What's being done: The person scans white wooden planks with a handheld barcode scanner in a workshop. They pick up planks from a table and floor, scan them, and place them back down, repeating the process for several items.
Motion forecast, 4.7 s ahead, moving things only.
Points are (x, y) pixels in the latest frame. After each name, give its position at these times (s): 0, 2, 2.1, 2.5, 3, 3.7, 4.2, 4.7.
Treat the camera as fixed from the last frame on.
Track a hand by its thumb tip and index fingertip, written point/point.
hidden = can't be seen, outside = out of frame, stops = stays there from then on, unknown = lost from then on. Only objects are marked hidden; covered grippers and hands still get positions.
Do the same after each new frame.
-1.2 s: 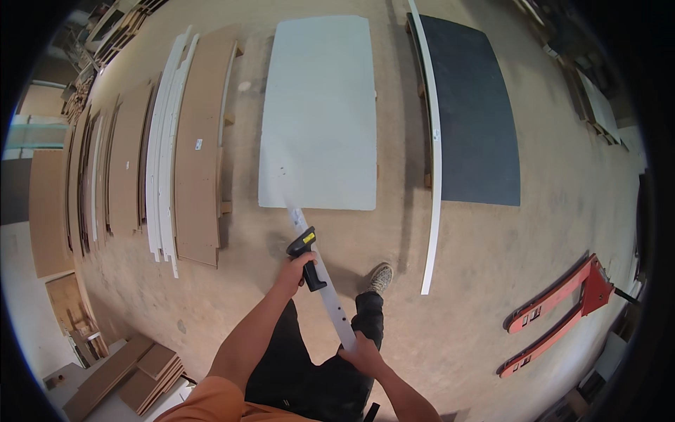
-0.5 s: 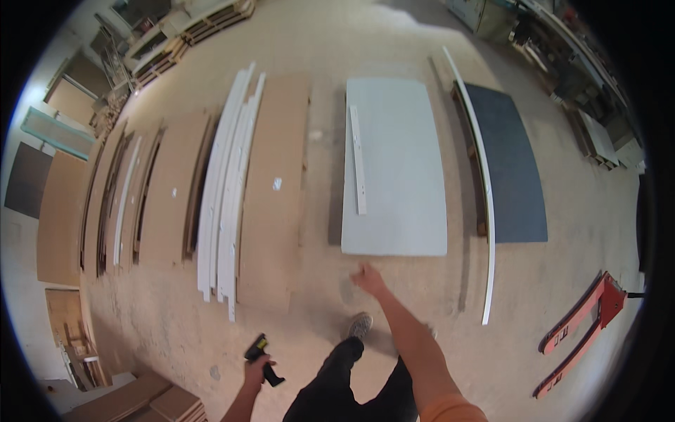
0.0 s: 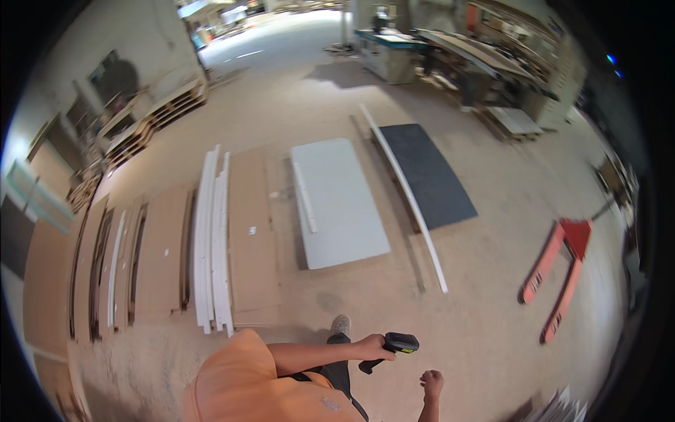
black handheld barcode scanner: (394, 346) hidden hidden hidden hidden hidden hidden outside

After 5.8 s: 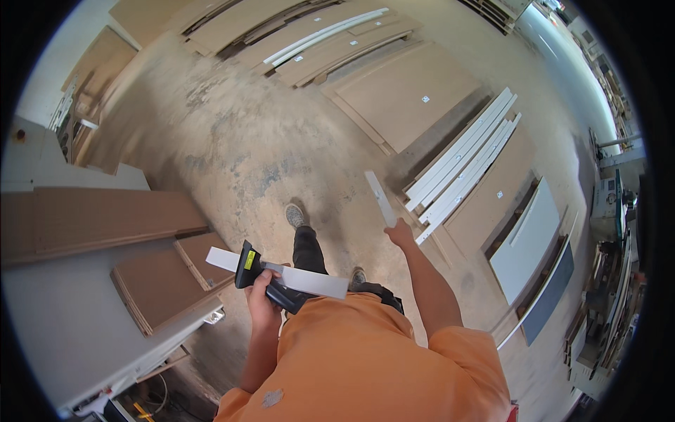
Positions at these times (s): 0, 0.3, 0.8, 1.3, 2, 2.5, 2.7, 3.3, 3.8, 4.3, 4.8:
black handheld barcode scanner: (255, 270) (223, 144) (205, 80) (248, 34) (263, 31) (273, 30) (272, 33) (274, 37) (320, 43) (367, 115) (285, 376)
short white labelled plank: (276, 273) (239, 148) (225, 88) (258, 39) (267, 32) (276, 32) (273, 36) (273, 41) (323, 51) (323, 158) (278, 403)
short narrow white plank: (381, 199) (331, 161) (323, 108) (319, 87) (315, 64) (323, 68) (326, 73) (350, 80) (350, 80) (350, 80) hidden
left hand: (267, 271)/(274, 273) (231, 147)/(238, 152) (208, 78)/(215, 85) (251, 34)/(254, 40) (268, 31)/(267, 34) (276, 31)/(274, 33) (273, 34)/(271, 36) (273, 40)/(273, 45) (312, 46)/(314, 52) (341, 124)/(349, 139) (277, 362)/(284, 366)
right hand: (384, 230)/(395, 227) (328, 178)/(337, 191) (314, 120)/(320, 134) (324, 98)/(326, 111) (311, 81)/(309, 86) (310, 91)/(307, 95) (307, 96)/(306, 100) (299, 102)/(303, 108) (282, 75)/(306, 75) (243, 192)/(268, 204) (238, 376)/(239, 399)

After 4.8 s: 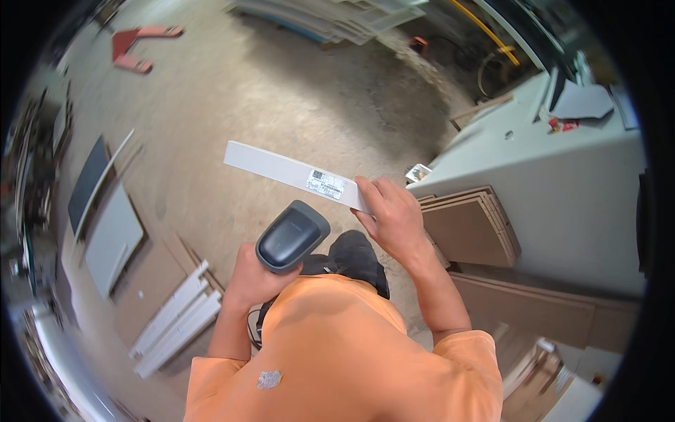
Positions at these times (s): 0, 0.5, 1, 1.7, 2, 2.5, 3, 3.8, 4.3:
black handheld barcode scanner: (291, 237) (417, 31) outside outside outside outside outside outside outside
short white labelled plank: (306, 178) (424, 12) outside outside outside outside outside (526, 31) (538, 42)
left hand: (298, 265)/(292, 253) (417, 40)/(412, 38) (459, 1)/outside outside outside outside outside outside outside
right hand: (360, 211)/(360, 181) (443, 58)/(449, 36) (474, 21)/(479, 10) outside (498, 1)/outside outside outside (511, 28)/(522, 34) (522, 35)/(535, 43)

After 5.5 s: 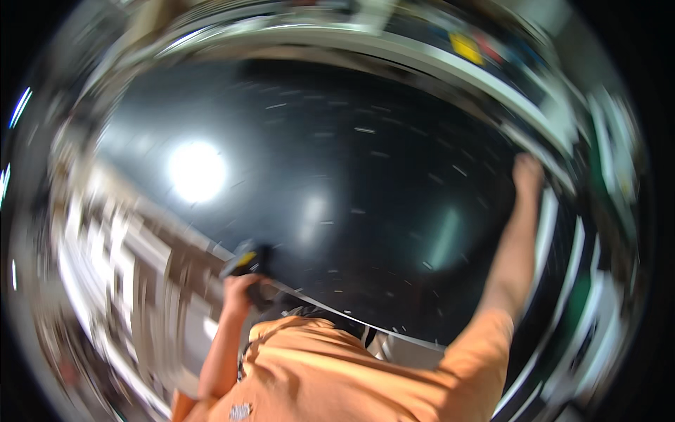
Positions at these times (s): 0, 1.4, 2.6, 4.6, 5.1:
black handheld barcode scanner: (246, 266) hidden (198, 370) (234, 269) (257, 268)
long white labelled plank: hidden (84, 254) (107, 270) (298, 221) (298, 221)
stacked pair of long white planks: hidden (85, 266) (110, 284) (261, 235) (261, 235)
left hand: (252, 277)/(260, 274) (225, 391)/(224, 389) (204, 374)/(210, 370) (222, 292)/(228, 285) (253, 292)/(255, 289)
right hand: (520, 158)/(519, 160) (104, 315)/(90, 287) (138, 350)/(121, 335) (408, 326)/(428, 323) (407, 309)/(417, 308)

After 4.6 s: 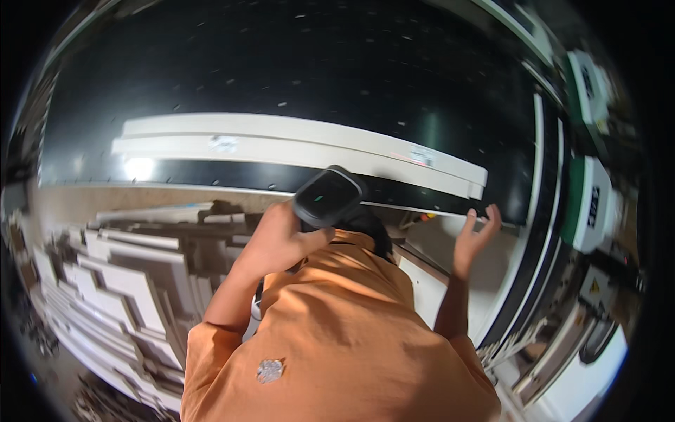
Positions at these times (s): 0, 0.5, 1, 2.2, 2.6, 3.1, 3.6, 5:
black handheld barcode scanner: (328, 198) (371, 182) (382, 189) (335, 186) (294, 190) (319, 169) (317, 156) (291, 156)
short white labelled plank: hidden hidden hidden (370, 177) (337, 194) (340, 177) (341, 165) (335, 170)
long white labelled plank: (306, 129) (306, 129) (306, 129) (306, 129) (315, 141) (356, 98) (364, 102) (469, 20)
left hand: (324, 234)/(322, 222) (378, 212)/(373, 209) (392, 222)/(386, 214) (352, 197)/(348, 180) (317, 203)/(311, 185) (345, 182)/(333, 160) (339, 173)/(330, 153) (309, 169)/(309, 163)
right hand: (471, 213)/(489, 206) (437, 207)/(445, 204) (542, 169)/(553, 171) (391, 196)/(379, 175) (387, 157)/(387, 131) (472, 143)/(473, 125) (440, 133)/(438, 105) (465, 34)/(468, 31)

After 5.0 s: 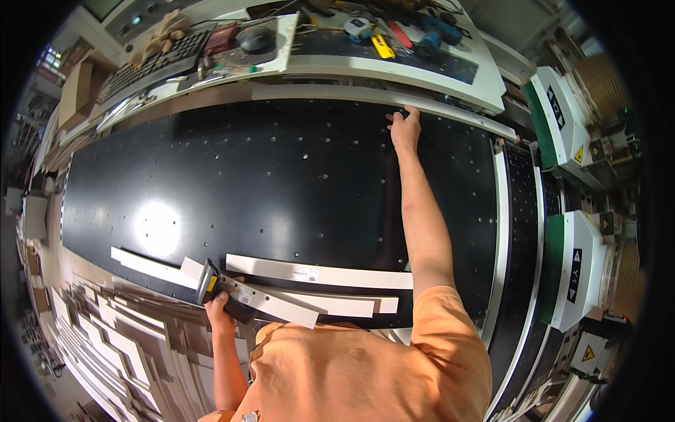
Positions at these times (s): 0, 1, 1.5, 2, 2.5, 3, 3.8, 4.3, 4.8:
black handheld barcode scanner: (213, 287) (205, 300) (195, 314) (193, 318) (197, 331) (197, 355) outside outside outside
short white labelled plank: (249, 295) (242, 307) (227, 320) (222, 319) (219, 326) (216, 345) outside outside outside
long white labelled plank: (390, 98) (421, 143) (421, 143) (421, 143) (421, 143) hidden hidden hidden hidden
medium white labelled plank: (320, 276) (324, 262) (317, 266) (309, 269) (309, 269) (309, 269) (309, 269) (309, 269) hidden
left hand: (225, 297)/(230, 290) (213, 307)/(222, 300) (204, 322)/(213, 314) (205, 329)/(212, 314) (212, 347)/(211, 327) (213, 369)/(210, 348) outside outside outside
right hand: (397, 113)/(403, 107) (401, 240)/(409, 220) (355, 285)/(360, 259) (274, 344)/(262, 315) (278, 338)/(257, 317) (273, 344)/(244, 329) outside outside outside

